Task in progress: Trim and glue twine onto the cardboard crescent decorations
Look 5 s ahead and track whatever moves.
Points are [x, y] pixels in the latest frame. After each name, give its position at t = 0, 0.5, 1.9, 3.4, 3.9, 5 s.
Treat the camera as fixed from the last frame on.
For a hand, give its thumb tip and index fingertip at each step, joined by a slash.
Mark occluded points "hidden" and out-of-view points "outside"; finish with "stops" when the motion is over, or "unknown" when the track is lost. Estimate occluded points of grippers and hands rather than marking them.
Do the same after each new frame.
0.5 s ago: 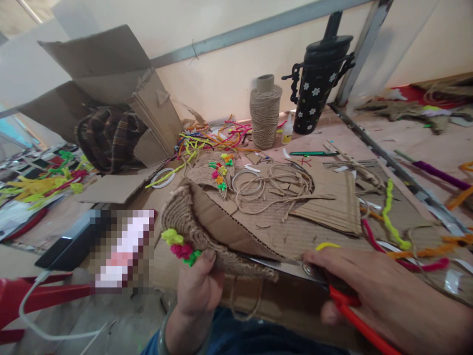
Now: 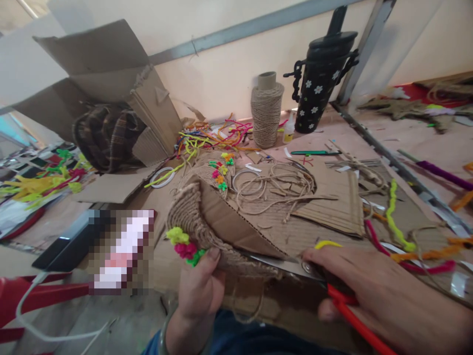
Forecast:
scissors with red and yellow handles: [322, 274] [325, 281] hidden [330, 287] [321, 286] [316, 291]
half-round cardboard piece: [228, 222] [227, 225] [232, 231] [232, 225] [231, 226] [225, 227]
left hand: [214, 242]/[210, 228] [213, 247]/[210, 238] [219, 253]/[212, 231] [214, 240]/[214, 231] [215, 243]/[215, 239] [212, 247]/[213, 241]

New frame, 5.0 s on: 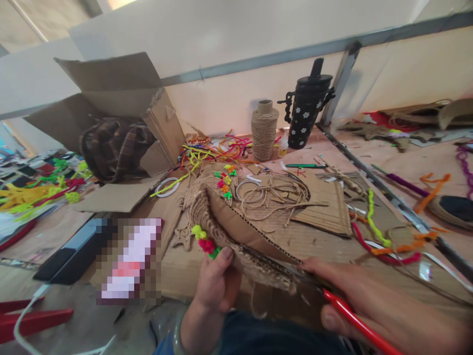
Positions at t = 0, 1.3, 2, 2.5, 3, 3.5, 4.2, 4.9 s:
twine-covered crescent with flowers and hanging star: [216, 235] [220, 230] [218, 230] [217, 226] [222, 230] [217, 232] [225, 230] [229, 231]
scissors with red and yellow handles: [318, 282] [321, 285] [330, 285] [333, 279] [331, 278] [314, 283] [315, 276] [313, 278]
half-round cardboard piece: [239, 229] [245, 221] [241, 223] [238, 219] [243, 223] [238, 223] [250, 219] [255, 221]
left hand: [230, 246]/[229, 242] [235, 245]/[230, 239] [229, 242]/[223, 237] [228, 239]/[226, 235] [234, 238]/[230, 229] [230, 240]/[230, 234] [239, 238]/[238, 233] [244, 241]/[241, 232]
right hand: [316, 311]/[295, 289] [309, 300]/[306, 289] [328, 308]/[310, 292] [335, 300]/[318, 281] [326, 297]/[313, 275] [311, 301]/[299, 283] [307, 293]/[312, 291] [302, 297]/[304, 292]

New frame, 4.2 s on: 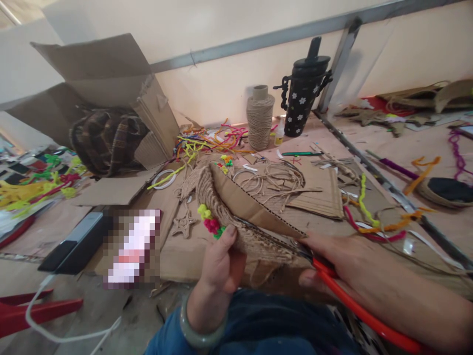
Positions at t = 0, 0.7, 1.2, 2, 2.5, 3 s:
twine-covered crescent with flowers and hanging star: [222, 216] [225, 217] [223, 217] [224, 218] [232, 221] [235, 219]
scissors with red and yellow handles: [307, 254] [305, 256] [306, 259] [313, 269] [317, 281] [318, 285]
half-round cardboard piece: [245, 205] [250, 206] [249, 206] [251, 206] [262, 207] [269, 206]
left hand: [235, 223]/[234, 219] [240, 226]/[237, 217] [239, 226]/[236, 216] [239, 226]/[239, 210] [253, 232]/[252, 220] [257, 234]/[258, 225]
right hand: [299, 270]/[304, 268] [294, 274]/[296, 270] [293, 277]/[289, 268] [287, 281]/[269, 258] [286, 272]/[263, 253] [284, 273]/[262, 240]

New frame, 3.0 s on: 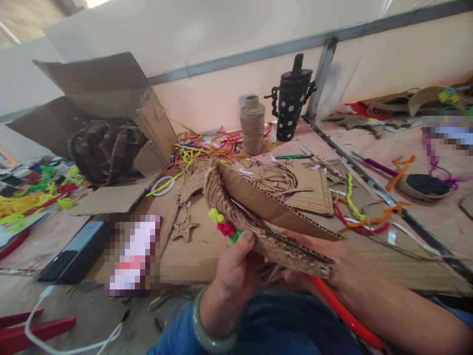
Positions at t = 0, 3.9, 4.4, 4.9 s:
twine-covered crescent with flowers and hanging star: [234, 219] [261, 231] [263, 235] [263, 235]
scissors with red and yellow handles: [310, 274] [412, 247] [410, 253] [412, 252]
half-round cardboard piece: [263, 205] [282, 259] [285, 262] [286, 262]
left hand: [253, 230]/[255, 224] [257, 245]/[266, 230] [262, 250]/[268, 236] [262, 250]/[271, 233]
right hand: [280, 266]/[259, 238] [409, 262]/[375, 239] [405, 277]/[374, 249] [402, 264]/[376, 247]

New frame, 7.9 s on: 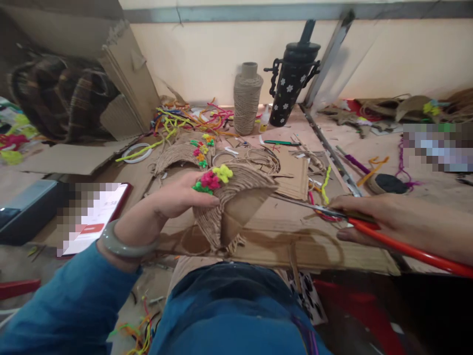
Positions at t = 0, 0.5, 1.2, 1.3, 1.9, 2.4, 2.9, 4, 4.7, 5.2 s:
twine-covered crescent with flowers and hanging star: [225, 189] [208, 191] [196, 198] [198, 200] [211, 188] [211, 175] [205, 162] [185, 175] [172, 181] [157, 176]
scissors with red and yellow handles: [341, 216] [285, 204] [272, 203] [273, 199] [302, 201] stops
half-round cardboard piece: [241, 209] [238, 204] [224, 201] [229, 197] [236, 176] [236, 167] [230, 166] [209, 174] [227, 162] [247, 161]
left hand: [223, 204]/[227, 191] [214, 208]/[219, 199] [205, 209]/[211, 203] [209, 208]/[213, 203] [223, 195]/[223, 183] [216, 189]/[206, 174] [207, 190]/[203, 176] [207, 188]/[191, 183] [207, 196]/[197, 185] [160, 186]/[162, 183]
right hand: [334, 222]/[318, 213] [290, 209]/[286, 202] [282, 213]/[272, 197] [284, 209]/[275, 195] [250, 197]/[249, 203] [254, 190]/[261, 205] [246, 184]/[248, 195] [236, 193]/[230, 195] [239, 190]/[240, 197] [251, 186]/[243, 182]

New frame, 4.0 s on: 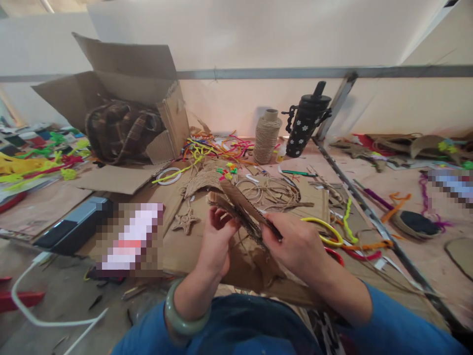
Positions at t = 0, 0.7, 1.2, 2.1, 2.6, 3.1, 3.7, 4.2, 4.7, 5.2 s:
twine-covered crescent with flowers and hanging star: [228, 205] [220, 211] [209, 206] [220, 205] [227, 209] [232, 215] [207, 190] [209, 187] stops
scissors with red and yellow handles: [325, 241] [325, 241] [325, 241] [325, 241] [325, 241] [325, 241] [325, 241] [325, 241] [325, 241] [296, 229]
half-round cardboard piece: [245, 205] [261, 195] [279, 195] [273, 201] [289, 191] [295, 191] [295, 191] [290, 192] [288, 199] [265, 203]
left hand: [241, 216]/[224, 210] [242, 224]/[232, 213] [209, 214]/[206, 210] [222, 216]/[223, 207] [223, 221]/[231, 216] [231, 234]/[236, 222] [216, 210]/[207, 193] [209, 204]/[207, 190] [242, 224]/[246, 200] [252, 218]/[241, 196]
right hand: [267, 223]/[259, 224] [268, 220]/[268, 226] [281, 218]/[270, 212] [272, 231]/[259, 229] [278, 206]/[279, 193] [245, 226]/[249, 215] [276, 213]/[275, 202] [293, 204]/[293, 194] [298, 229]/[291, 222] [312, 246]/[306, 237]

